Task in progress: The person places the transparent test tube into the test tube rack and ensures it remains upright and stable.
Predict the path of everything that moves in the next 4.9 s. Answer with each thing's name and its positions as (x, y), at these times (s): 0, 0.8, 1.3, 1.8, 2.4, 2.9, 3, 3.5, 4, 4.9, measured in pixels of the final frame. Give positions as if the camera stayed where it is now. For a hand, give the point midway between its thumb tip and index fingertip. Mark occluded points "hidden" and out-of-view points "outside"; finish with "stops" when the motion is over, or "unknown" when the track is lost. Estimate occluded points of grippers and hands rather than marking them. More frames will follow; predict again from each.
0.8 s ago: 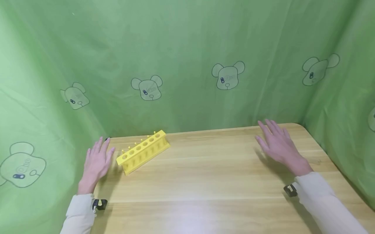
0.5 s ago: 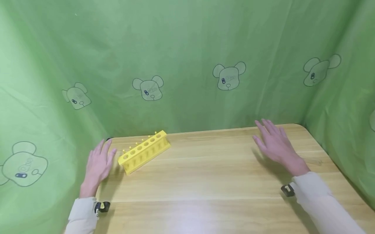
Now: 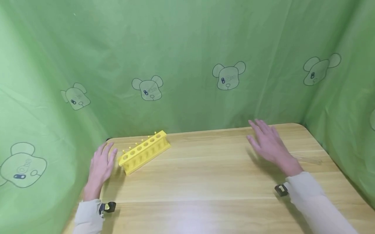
left hand: (124, 145) (128, 147) (127, 148) (129, 148) (134, 150) (138, 151) (139, 152) (140, 153) stops
right hand: (257, 128) (249, 130) (242, 130) (234, 129) (226, 130) (221, 132) (220, 132) (213, 134) (208, 134) (199, 135)

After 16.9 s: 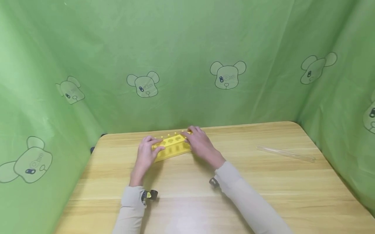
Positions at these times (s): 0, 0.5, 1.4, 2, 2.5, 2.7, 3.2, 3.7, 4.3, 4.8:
yellow test tube rack: (174, 146) (181, 145) (190, 146) (194, 146) (196, 146) (197, 146) (199, 148) stops
left hand: (173, 144) (180, 143) (189, 143) (193, 142) (195, 142) (196, 142) (197, 143) stops
right hand: (192, 136) (198, 136) (207, 138) (213, 139) (215, 139) (216, 139) (217, 141) stops

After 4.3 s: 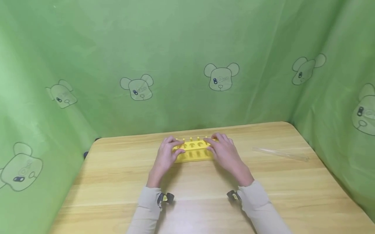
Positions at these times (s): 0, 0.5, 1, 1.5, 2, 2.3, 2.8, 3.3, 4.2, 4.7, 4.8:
right hand: (214, 143) (214, 143) (216, 142) (225, 136) (235, 132) (241, 131) (246, 133) (251, 133) (260, 135) (263, 139) (263, 139)

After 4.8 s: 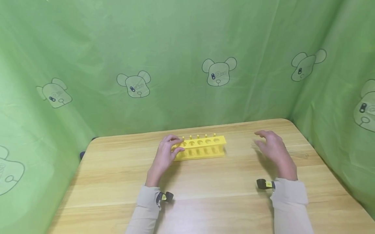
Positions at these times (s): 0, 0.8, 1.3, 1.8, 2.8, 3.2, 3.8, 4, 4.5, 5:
right hand: (263, 137) (265, 141) (266, 144) (267, 145) (269, 147) (269, 147) (269, 147) (270, 146) (270, 141) (272, 137)

